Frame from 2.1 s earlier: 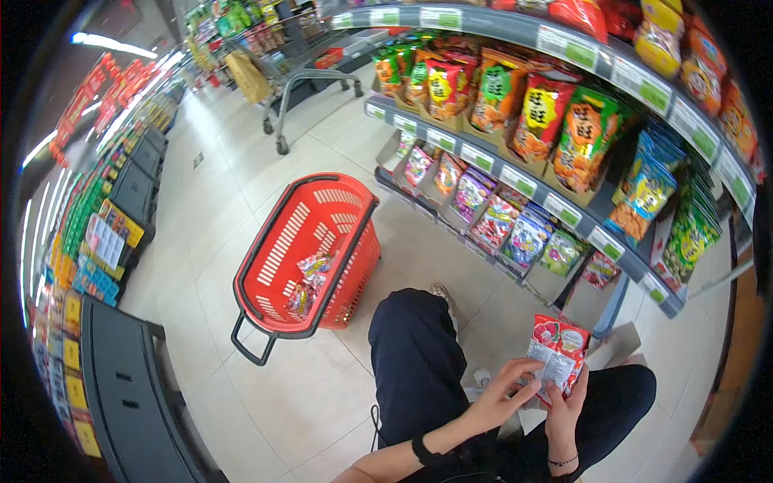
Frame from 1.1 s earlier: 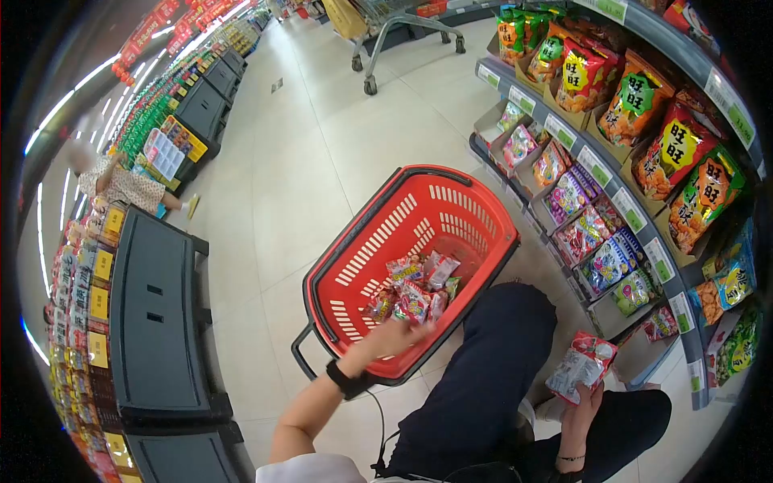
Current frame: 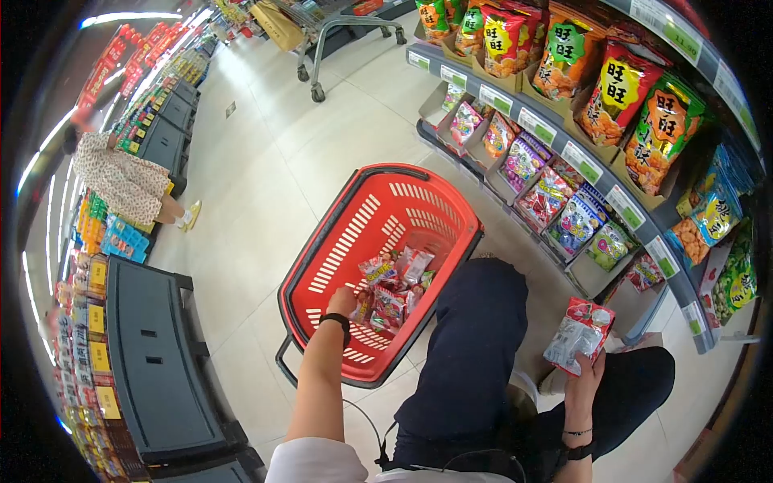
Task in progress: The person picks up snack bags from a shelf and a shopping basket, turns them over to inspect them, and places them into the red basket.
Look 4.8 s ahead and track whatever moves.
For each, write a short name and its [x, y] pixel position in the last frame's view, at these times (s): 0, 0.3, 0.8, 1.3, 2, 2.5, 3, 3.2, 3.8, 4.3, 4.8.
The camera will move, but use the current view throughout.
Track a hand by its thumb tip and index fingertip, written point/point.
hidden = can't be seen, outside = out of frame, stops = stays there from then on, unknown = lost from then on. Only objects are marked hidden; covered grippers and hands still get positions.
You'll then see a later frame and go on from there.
pink and white QQ candy bag: [579, 336] [579, 336] [582, 339] [585, 346] [589, 348] [596, 381] [534, 380] [533, 386] [544, 390] [587, 379] [677, 419]
red QQ cola candy bag: hidden hidden hidden hidden hidden [618, 389] [602, 389] [609, 394] [637, 396] [597, 440] [668, 454]
red QQ cola candy bag: [360, 305] [347, 288] [372, 259] [496, 396] [542, 368] [551, 401] [497, 392] [493, 398] [513, 390] [537, 379] [566, 415]
left hand: [356, 298]/[349, 298] [337, 273]/[343, 281] [357, 242]/[365, 239] [515, 334]/[515, 326] [564, 338]/[565, 336] [571, 353]/[579, 356] [534, 349]/[556, 349] [539, 350]/[560, 358] [537, 349]/[557, 354] [554, 355]/[565, 347] [579, 382]/[585, 390]
right hand: [581, 354]/[595, 335] [582, 355]/[593, 336] [581, 357]/[596, 337] [584, 365]/[599, 344] [585, 366]/[599, 348] [587, 407]/[609, 371] [616, 401]/[608, 380] [628, 406]/[615, 383] [638, 413]/[642, 386] [587, 445]/[597, 401] [660, 459]/[665, 438]

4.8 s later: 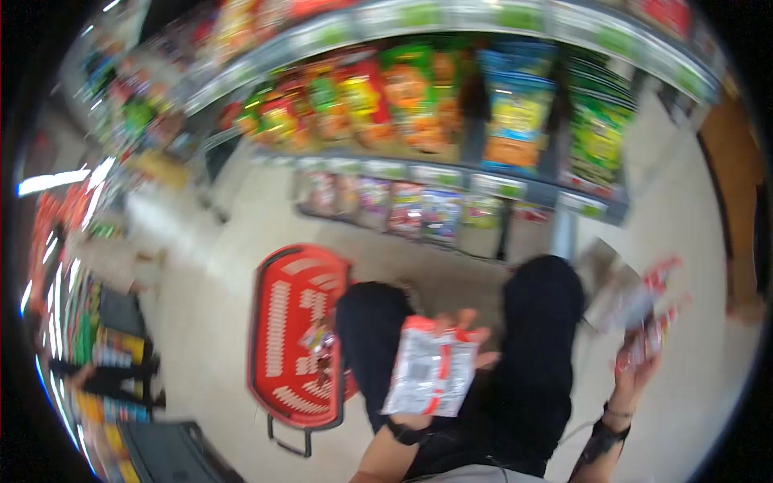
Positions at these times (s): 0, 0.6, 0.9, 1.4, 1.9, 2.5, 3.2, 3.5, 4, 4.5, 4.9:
pink and white QQ candy bag: [633, 299] [632, 313] [603, 281] [559, 263] [509, 242] stops
red QQ cola candy bag: [650, 336] [646, 325] [625, 295] [583, 269] [545, 245] [485, 230] [485, 230] [485, 230] [485, 230] [485, 230] hidden
red QQ cola candy bag: [431, 367] [463, 373] [465, 375] [414, 371] [407, 376] [372, 385] [396, 369] [393, 367] [395, 374] stops
red QQ cola candy bag: hidden hidden hidden hidden hidden [392, 352] [449, 319] [450, 319] [441, 331] stops
left hand: [420, 335]/[438, 339] [449, 340]/[457, 345] [444, 349]/[463, 344] [411, 336]/[429, 343] [395, 354]/[420, 343] [365, 330]/[393, 311] [421, 348]/[410, 328] [396, 331]/[408, 327] [405, 362]/[406, 344] stops
right hand: [654, 344]/[641, 323] [646, 333]/[641, 328] [630, 300]/[622, 294] [596, 280]/[590, 273] [559, 261]/[551, 253] [431, 387]/[420, 342] [503, 330]/[485, 317] [494, 349]/[487, 335] [459, 381]/[463, 354] [452, 372]/[488, 319] [453, 373]/[491, 322]

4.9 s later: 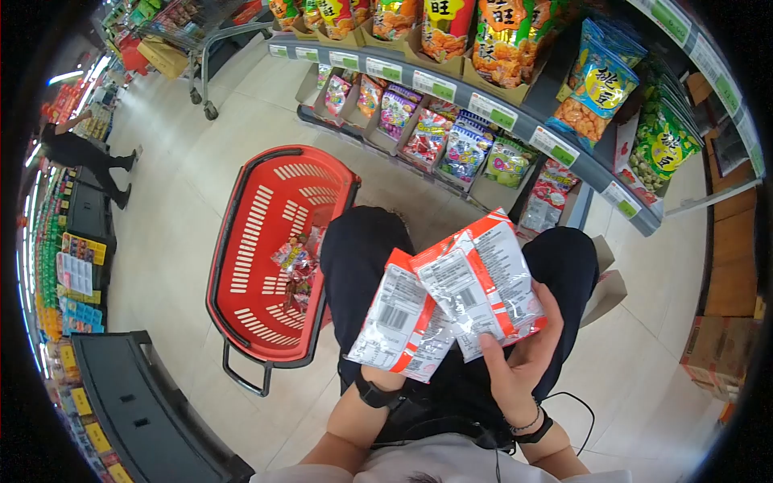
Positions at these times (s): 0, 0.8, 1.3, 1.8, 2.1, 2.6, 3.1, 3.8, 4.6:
red QQ cola candy bag: [402, 320] [409, 322] [412, 313] [408, 319] [402, 321] [399, 322] [398, 323] [397, 324] [393, 344]
red QQ cola candy bag: [479, 284] [481, 282] [482, 286] [490, 291] [488, 294] [483, 295] [483, 294] [480, 299] [477, 313]
left hand: [416, 314]/[421, 284] [420, 325]/[423, 302] [413, 311]/[425, 287] [394, 283]/[406, 276] [393, 290]/[404, 276] [383, 295]/[397, 280] unknown
right hand: [485, 336]/[541, 287] [486, 333]/[541, 286] [486, 335]/[535, 292] [487, 340]/[540, 301] [481, 344]/[537, 306] unknown

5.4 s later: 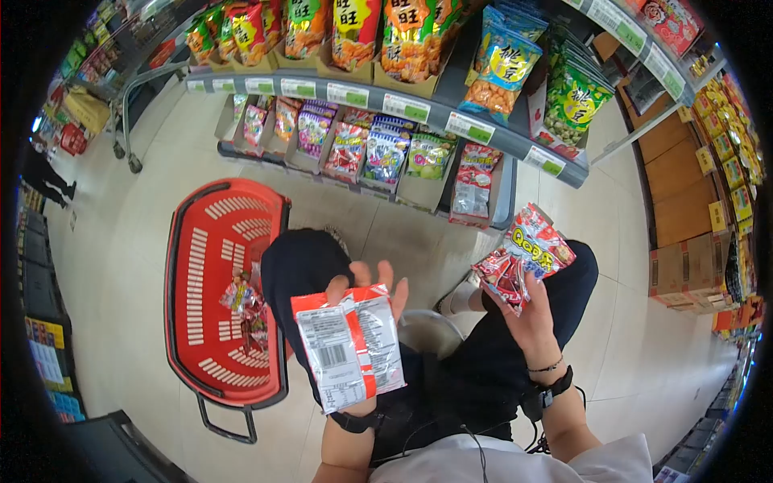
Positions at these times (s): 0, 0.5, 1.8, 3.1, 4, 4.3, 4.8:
pink and white QQ candy bag: [471, 193] [471, 193] [476, 195] [471, 204] [483, 228] [468, 209] [207, 308]
red QQ cola candy bag: [349, 347] [193, 320] hidden hidden hidden hidden hidden
red QQ cola candy bag: [523, 257] [508, 273] [552, 212] [482, 183] [468, 171] [475, 177] [478, 206]
left hand: [326, 298]/[332, 303] [186, 326]/[192, 315] [475, 209]/[479, 196] [449, 200]/[454, 207] [488, 236]/[493, 243] [476, 214]/[480, 219] [193, 329]/[202, 308]
right hand: [529, 270]/[516, 257] [506, 277]/[502, 269] [557, 208]/[552, 204] [495, 175]/[499, 174] [480, 165]/[480, 146] [486, 169]/[486, 161] [504, 195]/[499, 185]

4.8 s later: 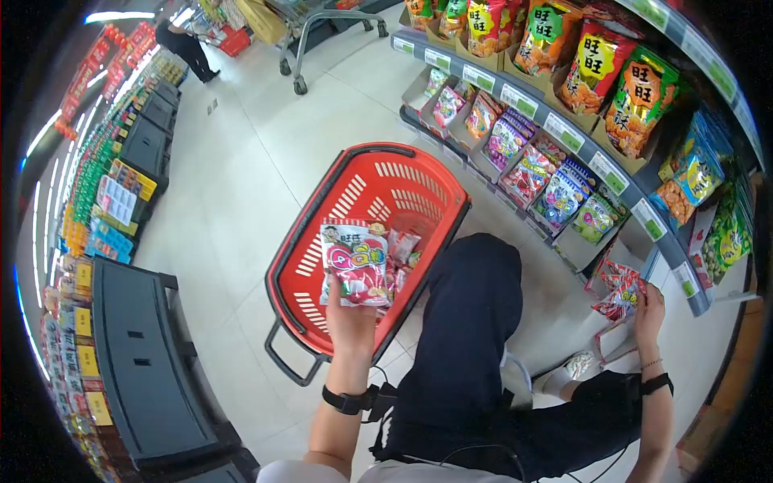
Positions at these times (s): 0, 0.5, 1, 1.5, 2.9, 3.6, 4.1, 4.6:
red QQ cola candy bag: [620, 291] [668, 454] [700, 424] [697, 425] [696, 417] [675, 400] [678, 393] [670, 391]
left hand: [329, 274]/[347, 258] [478, 305]/[489, 278] [605, 440]/[617, 382] [600, 452]/[613, 410] [607, 448]/[635, 421] [630, 412]/[641, 381] [622, 411]/[631, 376] [612, 342]/[605, 306]
right hand: [643, 293]/[644, 281] [644, 357]/[647, 347] [662, 376]/[653, 382] [666, 392]/[658, 395] [656, 390]/[648, 397] [632, 377]/[627, 363] [640, 371]/[636, 358] [627, 358]/[622, 336]

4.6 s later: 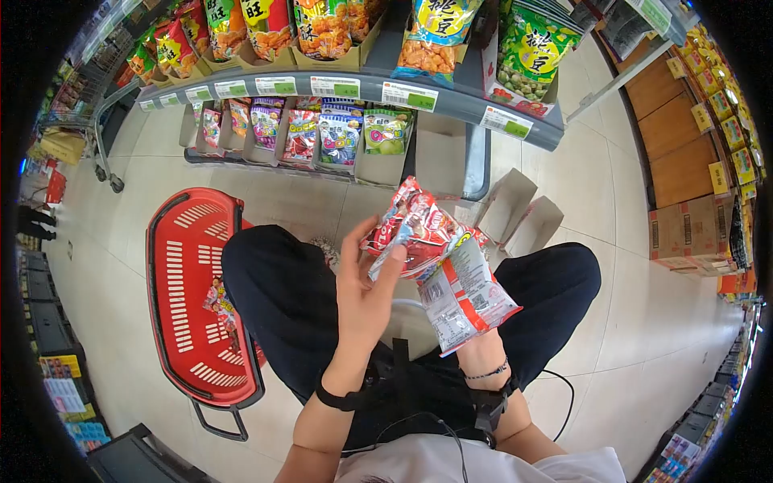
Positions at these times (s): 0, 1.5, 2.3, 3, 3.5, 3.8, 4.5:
red shopping basket: [201, 298] [201, 298] [201, 298] [201, 298] [201, 298] [201, 298] [200, 282]
red QQ cola candy bag: [465, 293] [385, 142] [332, 137] [380, 85] [361, 103] [339, 124] hidden
cardboard display tray: [438, 157] [426, 157] [414, 151] [427, 86] [425, 102] [425, 102] hidden
left hand: [404, 250]/[376, 218] [435, 209]/[429, 191] [423, 205]/[418, 186] [418, 210]/[412, 202] [421, 209]/[416, 199] [393, 187]/[367, 159] [253, 332]/[235, 321]
right hand: [470, 245]/[446, 227] [457, 135]/[458, 128] [422, 159]/[419, 144] [447, 122]/[447, 117] [463, 151]/[456, 134] [458, 213]/[448, 196] [524, 250]/[526, 244]

